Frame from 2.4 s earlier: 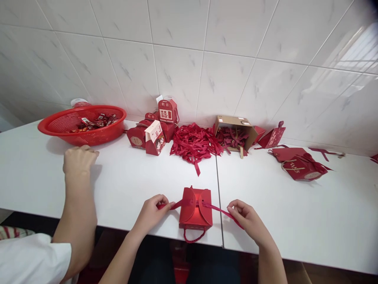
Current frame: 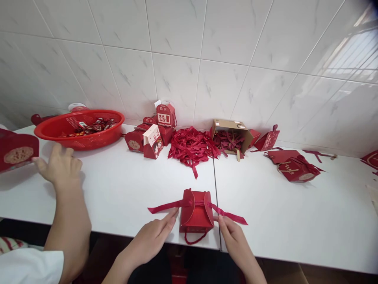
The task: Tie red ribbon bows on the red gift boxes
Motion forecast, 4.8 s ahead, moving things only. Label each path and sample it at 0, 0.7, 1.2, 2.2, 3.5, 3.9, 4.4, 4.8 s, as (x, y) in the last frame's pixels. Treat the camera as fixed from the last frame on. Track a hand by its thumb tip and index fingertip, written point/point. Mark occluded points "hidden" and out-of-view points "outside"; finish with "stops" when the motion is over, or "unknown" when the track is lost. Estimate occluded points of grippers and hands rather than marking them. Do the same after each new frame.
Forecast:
red gift box with rope handles: (196, 211) (196, 211) (195, 215) (195, 226) (195, 216) stops
red satin ribbon: (197, 204) (197, 203) (196, 203) (211, 164) (201, 194) (196, 205) stops
left hand: (172, 220)/(176, 215) (154, 200)/(157, 193) (143, 175)/(148, 176) (209, 175)/(197, 166) (164, 188)/(158, 193) (160, 204)/(160, 203) (188, 202)/(185, 203) (189, 202)/(185, 204)
right hand: (220, 217)/(214, 222) (237, 204)/(236, 204) (249, 190)/(248, 187) (218, 175)/(216, 173) (248, 206)/(243, 197) (244, 215)/(244, 204) (200, 219)/(202, 193) (202, 218)/(202, 199)

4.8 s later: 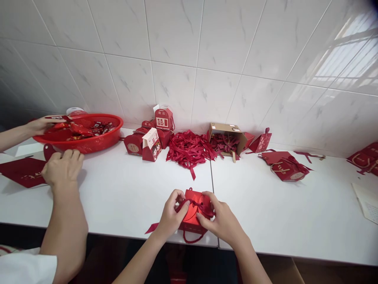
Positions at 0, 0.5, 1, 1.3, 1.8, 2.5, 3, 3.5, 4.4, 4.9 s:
red gift box with rope handles: (195, 211) (196, 212) (196, 217) (200, 227) (195, 218) (196, 217) (199, 225) (198, 225) (198, 220) (200, 218)
red satin ribbon: (196, 204) (196, 206) (196, 211) (196, 216) (194, 207) (197, 209) (201, 216) (198, 219) (200, 213) (200, 211)
left hand: (187, 200)/(184, 202) (184, 200)/(181, 197) (179, 222)/(178, 228) (184, 221)/(185, 230) (191, 206)/(197, 210) (188, 214)/(198, 210) (196, 221)/(201, 223) (194, 216)/(200, 221) (191, 210)/(192, 217) (187, 206)/(181, 214)
right hand: (200, 215)/(200, 197) (208, 205)/(211, 195) (217, 211)/(219, 220) (215, 206)/(212, 215) (205, 209)/(199, 213) (198, 213)/(200, 219) (208, 220)/(206, 220) (206, 222)/(202, 223) (211, 212)/(211, 214) (218, 209)/(217, 211)

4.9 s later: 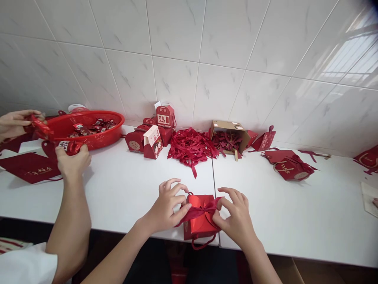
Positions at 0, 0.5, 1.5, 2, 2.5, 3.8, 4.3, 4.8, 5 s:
red gift box with rope handles: (201, 217) (199, 217) (200, 219) (198, 223) (268, 153) stops
red satin ribbon: (201, 210) (201, 208) (203, 211) (200, 214) hidden (274, 147) stops
left hand: (188, 204)/(182, 212) (189, 206)/(181, 212) (198, 213)/(192, 221) (197, 216)/(194, 212) (201, 207)/(200, 209) (202, 186)/(200, 176) (189, 196)/(185, 190) (189, 197)/(186, 193) (189, 197)/(187, 193)
right hand: (219, 208)/(219, 210) (218, 205)/(218, 208) (220, 211)/(221, 220) (206, 256)/(209, 200) (276, 201)/(251, 176) (216, 196)/(193, 182) (239, 227)/(250, 208) (233, 249)/(247, 230) (233, 246)/(246, 228)

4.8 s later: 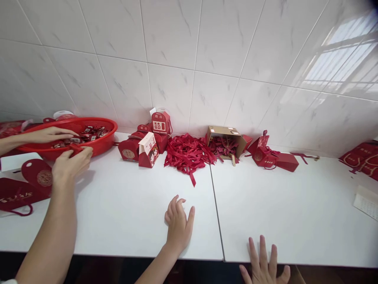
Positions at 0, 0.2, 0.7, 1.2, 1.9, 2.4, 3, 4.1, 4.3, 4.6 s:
red satin ribbon: (193, 178) (193, 178) (193, 178) (193, 178) (193, 178) (193, 178) (193, 178) (197, 245) (208, 211) (261, 197)
red and cream box with cartoon couple: (148, 150) (148, 150) (148, 150) (148, 150) (148, 150) (148, 150) (148, 150) (148, 150) (148, 150) (158, 156)
left hand: (190, 209)/(187, 204) (190, 209)/(187, 204) (190, 209)/(188, 205) (189, 209)/(187, 205) (189, 209)/(187, 205) (190, 208)/(186, 204) (201, 193)/(198, 181) (4, 162)/(32, 167) (129, 184)/(137, 191) unknown
right hand: (238, 263)/(252, 242) (238, 261)/(251, 239) (241, 252)/(251, 233) (229, 226)/(240, 208) (208, 257)/(215, 221) (209, 262)/(217, 225) (211, 261)/(224, 228) (233, 209)/(231, 200) (258, 213)/(256, 208) unknown

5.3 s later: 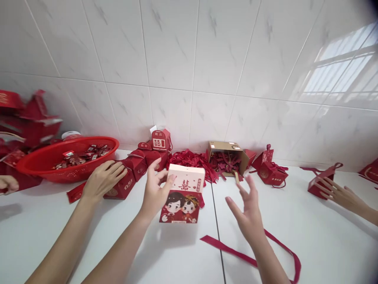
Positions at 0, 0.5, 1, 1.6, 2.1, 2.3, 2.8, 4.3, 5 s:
red and cream box with cartoon couple: (182, 194) (202, 192) (181, 174) (174, 173) (190, 183) (203, 193) (211, 199) (210, 192) (212, 196)
short dark red strap handle: hidden hidden hidden (226, 172) (224, 163) (219, 171) (217, 176) (215, 164) (212, 174)
left hand: (176, 175)/(163, 160) (200, 161)/(195, 149) (186, 153)/(183, 158) (177, 152)/(174, 155) (197, 162)/(195, 165) (205, 175)/(207, 181) (218, 184)/(219, 191) (211, 174)/(216, 180) (212, 185)/(217, 189)
right hand: (227, 196)/(248, 174) (218, 170)/(219, 167) (225, 157)/(220, 159) (224, 174)/(225, 172) (231, 159)/(229, 158) (233, 164)/(232, 163) (222, 175)/(216, 171) (221, 171)/(217, 166) (220, 175)/(213, 173)

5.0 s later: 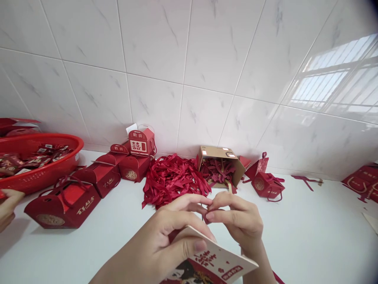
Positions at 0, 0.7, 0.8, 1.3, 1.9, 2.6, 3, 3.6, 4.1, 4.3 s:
red and cream box with cartoon couple: (204, 263) (192, 226) (189, 221) (198, 220) (210, 218) (209, 219) (208, 217) (210, 218) (212, 214) (213, 213)
short dark red strap handle: (206, 215) (239, 193) (251, 208) (202, 224) (212, 210) (186, 206) (188, 220) (188, 219) (204, 243) (207, 257)
left hand: (205, 242)/(214, 249) (189, 189)/(194, 194) (187, 185)/(189, 191) (194, 201)/(201, 197) (211, 224)/(208, 197) (173, 194)/(173, 187) (187, 212)/(201, 202) (196, 212)/(208, 211) (198, 242)/(216, 234) (196, 248)/(218, 251)
right hand: (218, 215)/(207, 218) (248, 188)/(249, 183) (265, 193)/(271, 187) (214, 206)/(211, 207) (216, 203)/(228, 194) (213, 211)/(221, 208) (213, 230)/(224, 229) (213, 224)/(221, 225) (218, 229)/(230, 233) (222, 235)/(236, 247)

